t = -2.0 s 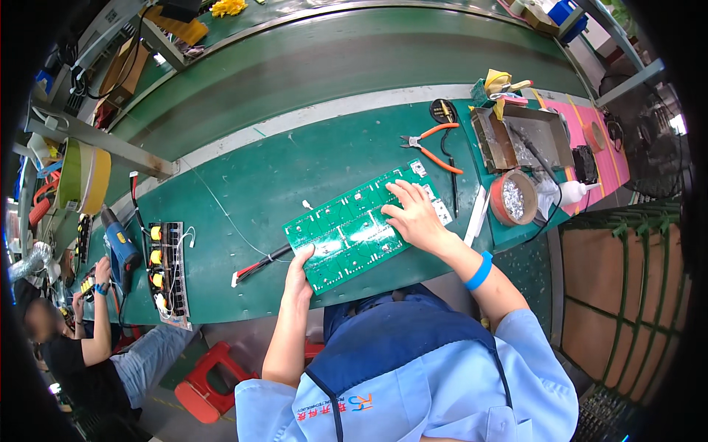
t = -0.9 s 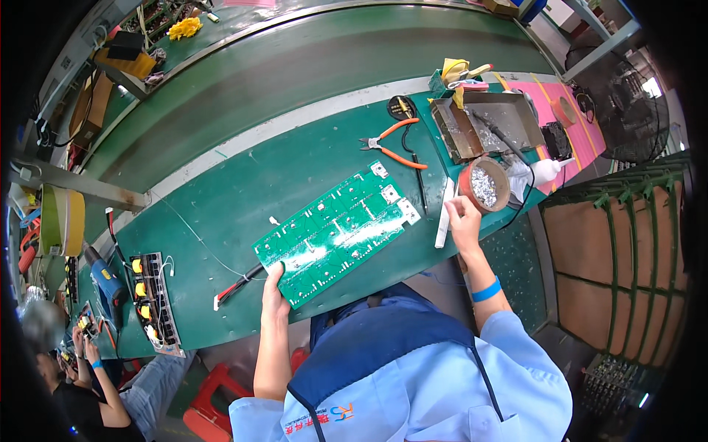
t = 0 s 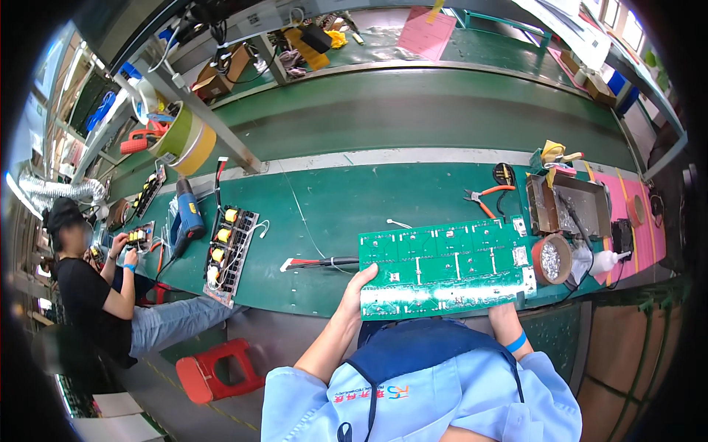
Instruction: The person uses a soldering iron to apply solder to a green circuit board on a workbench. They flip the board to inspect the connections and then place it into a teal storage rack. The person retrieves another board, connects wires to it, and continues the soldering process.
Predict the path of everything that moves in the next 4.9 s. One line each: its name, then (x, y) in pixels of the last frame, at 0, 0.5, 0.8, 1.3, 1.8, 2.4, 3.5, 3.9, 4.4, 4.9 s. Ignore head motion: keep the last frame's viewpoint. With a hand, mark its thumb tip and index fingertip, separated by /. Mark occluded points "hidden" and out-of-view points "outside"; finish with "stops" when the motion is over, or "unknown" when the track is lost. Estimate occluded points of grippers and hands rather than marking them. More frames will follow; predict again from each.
green circuit board with yellow transformers and wires: (445, 270) (444, 273) (443, 275) (442, 275) (441, 275) (436, 282) (420, 330) (411, 288) (412, 278) (428, 277)
left hand: (374, 264)/(393, 261) (375, 274)/(391, 270) (371, 274)/(386, 270) (365, 271)/(380, 268) (363, 274)/(377, 271) (363, 295)/(372, 287) (372, 367)/(363, 338) (320, 340)/(316, 329) (426, 308)/(423, 275) (425, 282)/(412, 262)
right hand: (502, 268)/(490, 267) (504, 278)/(492, 278) (502, 281)/(489, 280) (503, 288)/(490, 287) (501, 294)/(488, 292) (495, 287)/(480, 289) (446, 308)/(416, 302) (441, 288)/(423, 259) (433, 292)/(425, 278) (458, 269)/(457, 252)

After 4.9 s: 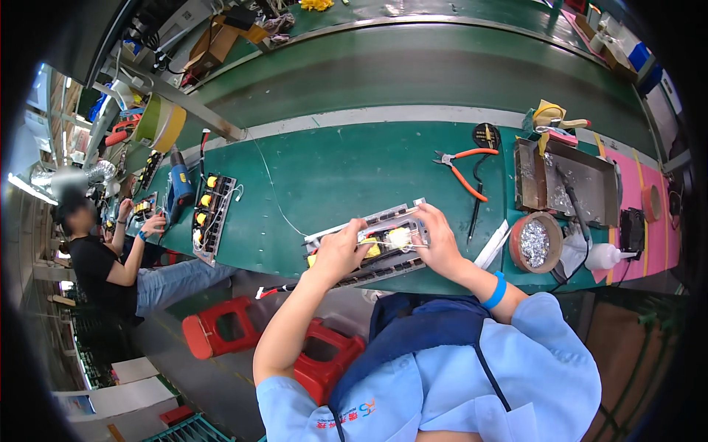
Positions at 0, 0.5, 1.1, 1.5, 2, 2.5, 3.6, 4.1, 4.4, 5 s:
green circuit board with yellow transformers and wires: (370, 245) (371, 247) (310, 326) hidden outside outside outside hidden hidden hidden
green circuit board with yellow transformers and wires: (211, 217) (211, 217) (211, 217) (211, 217) (211, 217) (211, 217) (211, 217) (211, 217) (221, 211) (229, 232)
left hand: (376, 250)/(362, 227) (350, 264)/(353, 232) (319, 338)/(307, 324) outside outside outside (232, 393)/(226, 391) (228, 225)/(223, 228) (224, 214)/(204, 201) (226, 226)/(216, 216)
right hand: (415, 240)/(412, 221) (394, 247)/(374, 229) (347, 323)/(323, 318) (308, 441)/outside (338, 411)/(330, 411) (335, 398)/(332, 393) (342, 326)/(337, 322) (377, 266)/(380, 263) (367, 261)/(366, 255) (297, 256)/(294, 247)

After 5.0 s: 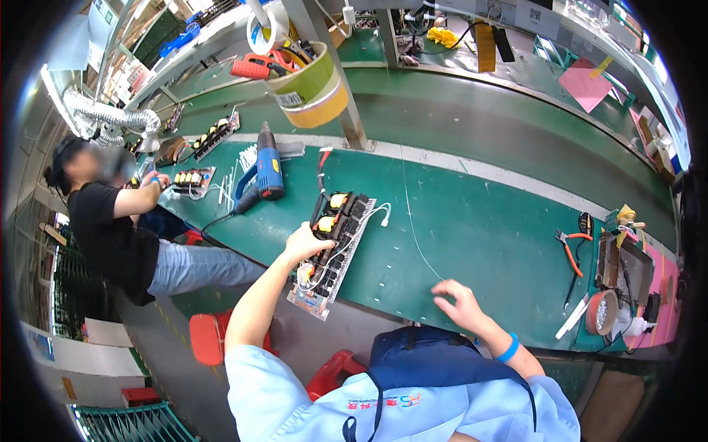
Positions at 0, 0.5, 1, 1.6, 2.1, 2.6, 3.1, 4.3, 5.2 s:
green circuit board with yellow transformers and wires: (330, 252) (420, 290) (501, 281) (506, 285) (493, 290) (487, 296) (490, 297) (520, 301) (506, 298)
left hand: (333, 246)/(311, 228) (425, 289)/(409, 248) (499, 277)/(489, 242) (494, 291)/(492, 251) (483, 298)/(487, 259) (488, 308)/(489, 266) (494, 310)/(492, 268) (489, 274)/(507, 268) (485, 292)/(498, 303)
right hand: (438, 302)/(436, 292) (493, 287)/(488, 278) (563, 290)/(559, 286) (574, 288)/(571, 282) (541, 325)/(538, 323) (519, 319)/(522, 315) (524, 309)/(528, 313) (591, 365)/(592, 362) (569, 377)/(572, 370)

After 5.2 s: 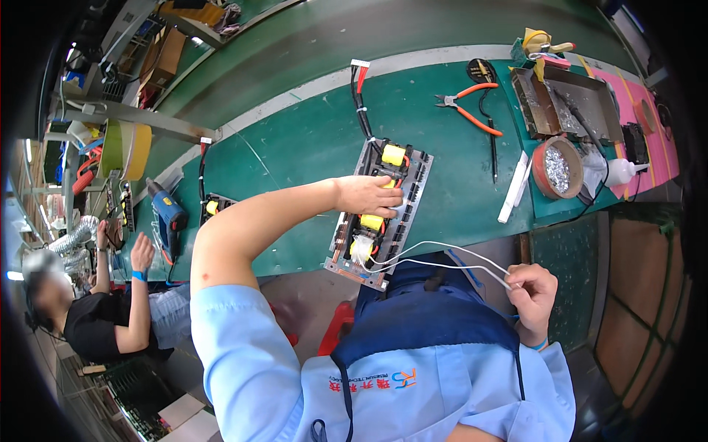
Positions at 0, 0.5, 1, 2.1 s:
green circuit board with yellow transformers and wires: (379, 212) (366, 195) (386, 218) (387, 224)
left hand: (375, 208)/(398, 212) (340, 189)/(355, 161) (374, 224)/(374, 208) (378, 229)/(379, 210)
right hand: (509, 291)/(508, 281) (588, 233)/(578, 212) (480, 157)/(468, 151) (444, 196)/(434, 184)

